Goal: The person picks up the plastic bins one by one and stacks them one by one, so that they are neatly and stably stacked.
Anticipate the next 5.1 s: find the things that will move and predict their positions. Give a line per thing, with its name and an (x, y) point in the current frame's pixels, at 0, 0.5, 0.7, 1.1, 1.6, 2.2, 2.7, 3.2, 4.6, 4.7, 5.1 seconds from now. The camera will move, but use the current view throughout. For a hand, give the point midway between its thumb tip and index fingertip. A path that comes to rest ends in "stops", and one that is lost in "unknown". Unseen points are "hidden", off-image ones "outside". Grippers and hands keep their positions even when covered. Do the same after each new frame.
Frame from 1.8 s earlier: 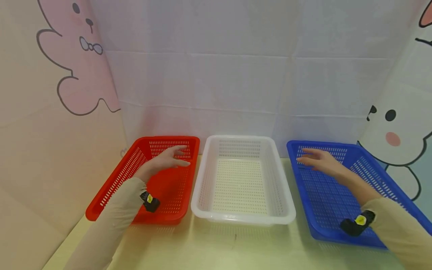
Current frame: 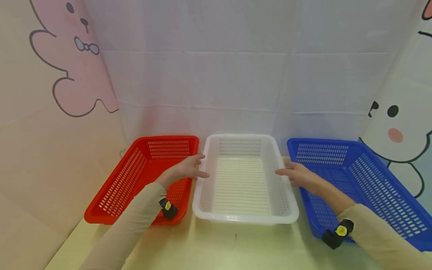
white plastic basket: (242, 180) (243, 180) (244, 180) (243, 180) (240, 173) (231, 164) (218, 159) (200, 155) (157, 145) (153, 144) (143, 145)
left hand: (206, 166) (204, 173) (204, 173) (202, 170) (197, 162) (188, 152) (174, 147) (157, 143) (111, 126) (108, 125) (99, 125)
right hand: (276, 168) (282, 174) (283, 174) (283, 174) (281, 165) (276, 154) (265, 145) (248, 143) (208, 143) (206, 143) (198, 147)

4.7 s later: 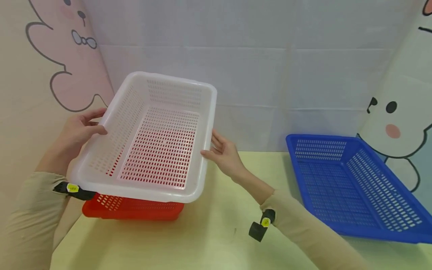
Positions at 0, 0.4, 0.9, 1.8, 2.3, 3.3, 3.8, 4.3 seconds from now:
white plastic basket: (152, 140) (142, 140) (148, 150) (153, 163) (152, 167) (153, 172) (153, 173) (157, 176)
left hand: (107, 120) (98, 120) (104, 134) (111, 154) (111, 160) (114, 164) (113, 165) (111, 167)
right hand: (205, 139) (197, 143) (198, 147) (197, 153) (194, 154) (194, 159) stops

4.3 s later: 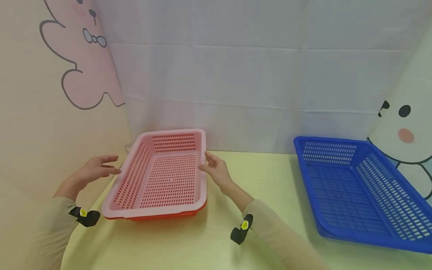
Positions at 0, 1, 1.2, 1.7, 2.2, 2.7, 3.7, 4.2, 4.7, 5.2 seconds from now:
white plastic basket: (163, 175) (163, 174) (163, 174) (166, 174) (168, 175) (172, 174) (184, 173) (189, 173) (194, 173) (198, 172)
red plastic basket: (158, 218) (158, 217) (158, 218) (159, 219) (162, 220) (165, 219) (177, 217) (183, 217) (190, 217) (194, 216)
left hand: (119, 165) (126, 174) (125, 173) (126, 173) (129, 173) (133, 172) (145, 170) (151, 169) (156, 169) (159, 168)
right hand: (202, 158) (201, 166) (201, 166) (204, 166) (206, 167) (210, 167) (221, 168) (227, 168) (233, 169) (236, 169)

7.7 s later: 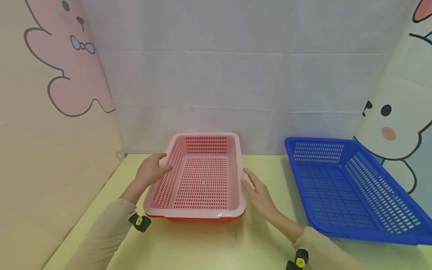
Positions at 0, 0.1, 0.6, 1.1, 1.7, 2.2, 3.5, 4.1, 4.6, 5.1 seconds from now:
blue plastic basket: (343, 188) (343, 188) (343, 188) (343, 188) (343, 188) (343, 188) (344, 189) (342, 187) (338, 183) (327, 174)
left hand: (167, 161) (175, 159) (218, 158) (255, 167) (286, 177) (297, 186) (303, 190) (300, 190) (296, 188) (280, 175)
right hand: (242, 174) (244, 173) (266, 169) (294, 164) (338, 160) (375, 166) (396, 185) (393, 180) (386, 172) (373, 164)

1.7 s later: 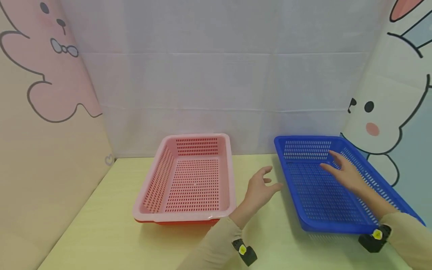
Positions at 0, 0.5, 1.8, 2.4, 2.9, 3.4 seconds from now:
blue plastic basket: (331, 184) (331, 184) (332, 185) (330, 183) (326, 179) (315, 171)
left hand: (277, 176) (287, 184) (294, 187) (290, 188) (286, 186) (270, 173)
right hand: (326, 157) (360, 161) (380, 178) (377, 174) (371, 166) (359, 160)

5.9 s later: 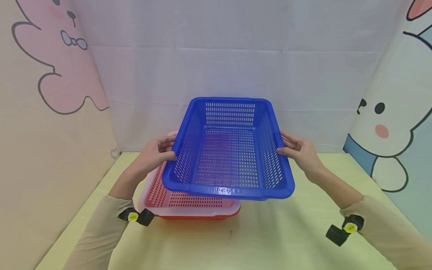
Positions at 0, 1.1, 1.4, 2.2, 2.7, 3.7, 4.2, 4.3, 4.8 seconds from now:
blue plastic basket: (229, 150) (229, 149) (229, 150) (226, 159) (223, 164) (223, 168) stops
left hand: (176, 147) (175, 147) (177, 148) (177, 160) (176, 165) stops
right hand: (278, 139) (276, 141) (275, 141) (268, 152) (265, 157) (263, 159) stops

